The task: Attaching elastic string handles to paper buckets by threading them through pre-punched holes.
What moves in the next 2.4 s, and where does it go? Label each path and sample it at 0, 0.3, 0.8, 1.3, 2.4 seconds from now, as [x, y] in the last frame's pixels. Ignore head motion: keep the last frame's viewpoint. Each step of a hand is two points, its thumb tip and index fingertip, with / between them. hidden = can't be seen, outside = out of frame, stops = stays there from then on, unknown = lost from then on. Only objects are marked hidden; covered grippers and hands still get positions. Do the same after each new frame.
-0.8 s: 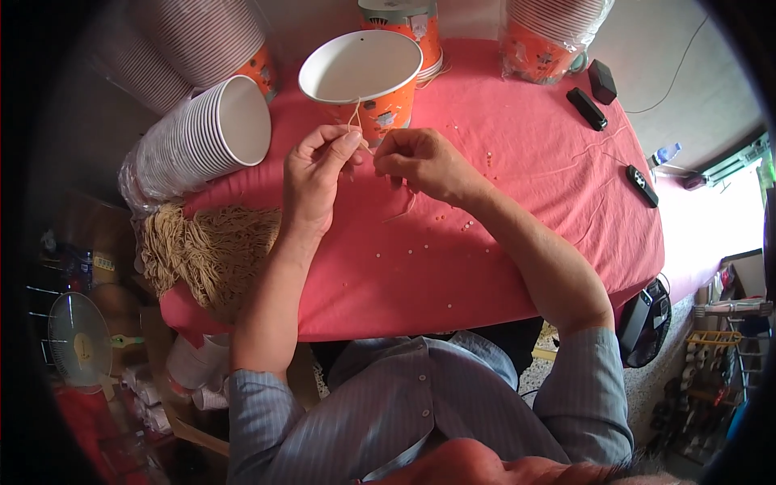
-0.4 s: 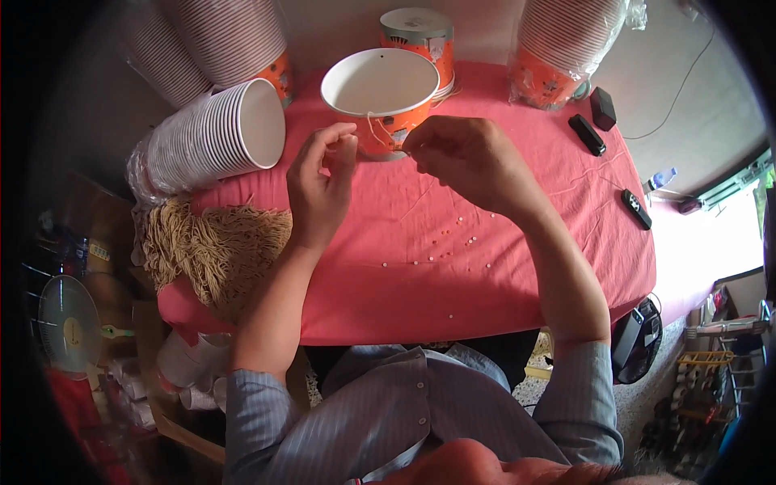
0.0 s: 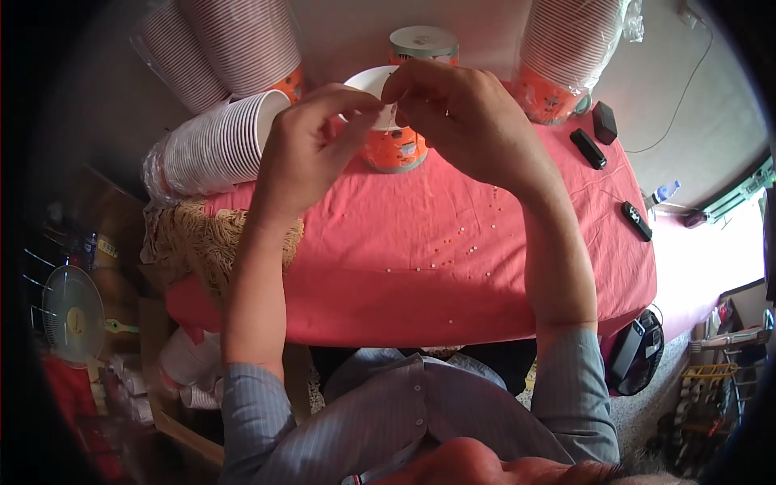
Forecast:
tan elastic string: [394, 114] [394, 117] [395, 125] [403, 137] [438, 79]
left hand: [365, 118]/[369, 102] [383, 131]/[382, 114] [382, 131]/[384, 116] [384, 135]/[385, 119] [402, 157]/[401, 152]
right hand: [405, 110]/[395, 103] [404, 102]/[398, 93] [393, 112]/[385, 107] [392, 101]/[385, 98] [482, 42]/[455, 32]

